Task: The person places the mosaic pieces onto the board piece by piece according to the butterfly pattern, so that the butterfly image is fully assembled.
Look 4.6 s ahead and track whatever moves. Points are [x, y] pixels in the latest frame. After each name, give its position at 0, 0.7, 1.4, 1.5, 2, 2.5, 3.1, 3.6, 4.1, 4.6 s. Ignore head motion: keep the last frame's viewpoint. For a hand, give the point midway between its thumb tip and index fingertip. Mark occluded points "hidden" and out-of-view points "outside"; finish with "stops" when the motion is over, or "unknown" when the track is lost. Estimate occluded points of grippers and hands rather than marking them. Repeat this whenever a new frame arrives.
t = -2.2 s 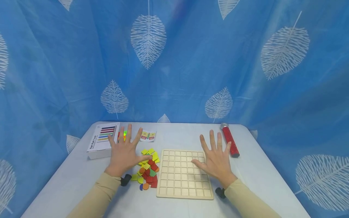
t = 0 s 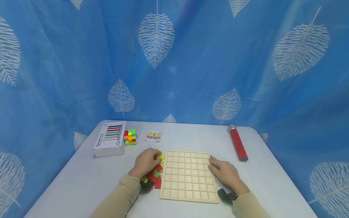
yellow square mosaic tile: [149, 151] [149, 151] [149, 151] [149, 151] [149, 151] [149, 151] [149, 150] [150, 150] [151, 149] [157, 149]
left hand: [162, 159] [168, 159] [171, 162] [171, 162] [170, 162] [167, 157] [150, 151] [150, 151] [151, 149] [157, 150]

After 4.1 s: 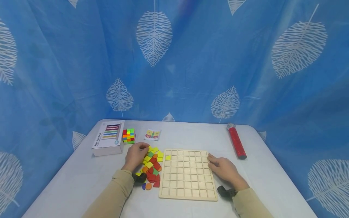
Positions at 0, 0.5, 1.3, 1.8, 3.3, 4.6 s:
yellow square mosaic tile: [150, 148] [156, 148] [174, 156] stops
left hand: [149, 148] [156, 149] [175, 155] [176, 157] [150, 151] [148, 148]

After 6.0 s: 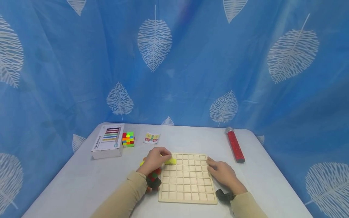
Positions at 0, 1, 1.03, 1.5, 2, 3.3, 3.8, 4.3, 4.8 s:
yellow curved mosaic tile: [172, 158] [180, 161] stops
orange round mosaic tile: hidden [145, 159] [145, 159] [145, 159] hidden [145, 159] [144, 157] [145, 156] [167, 155]
left hand: [172, 157] [180, 160] [180, 160] [179, 162] [156, 151] [146, 160] [144, 157] [146, 155] [167, 154]

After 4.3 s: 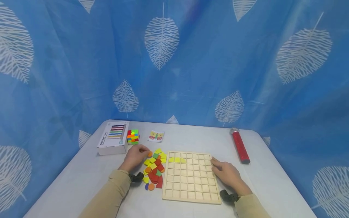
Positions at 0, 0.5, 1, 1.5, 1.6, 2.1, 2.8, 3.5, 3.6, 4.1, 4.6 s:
orange round mosaic tile: [150, 154] [171, 153] [186, 159] [190, 160] stops
left hand: [151, 153] [172, 153] [187, 158] [191, 160] [191, 160] [191, 161] [158, 155] [163, 156] stops

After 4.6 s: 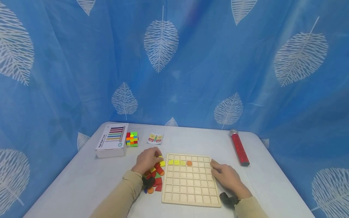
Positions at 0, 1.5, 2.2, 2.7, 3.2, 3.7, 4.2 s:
yellow curved mosaic tile: [161, 157] [176, 156] [196, 163] stops
left hand: [163, 160] [177, 157] [197, 162] [198, 163] [195, 165] [180, 152] [157, 152]

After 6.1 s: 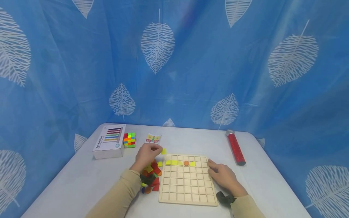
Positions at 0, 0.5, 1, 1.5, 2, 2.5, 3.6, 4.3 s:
yellow square mosaic tile: [164, 151] [179, 153] [192, 158] [200, 163] stops
left hand: [163, 150] [178, 152] [191, 157] [198, 161] [198, 163] [197, 159] [141, 170] [144, 181]

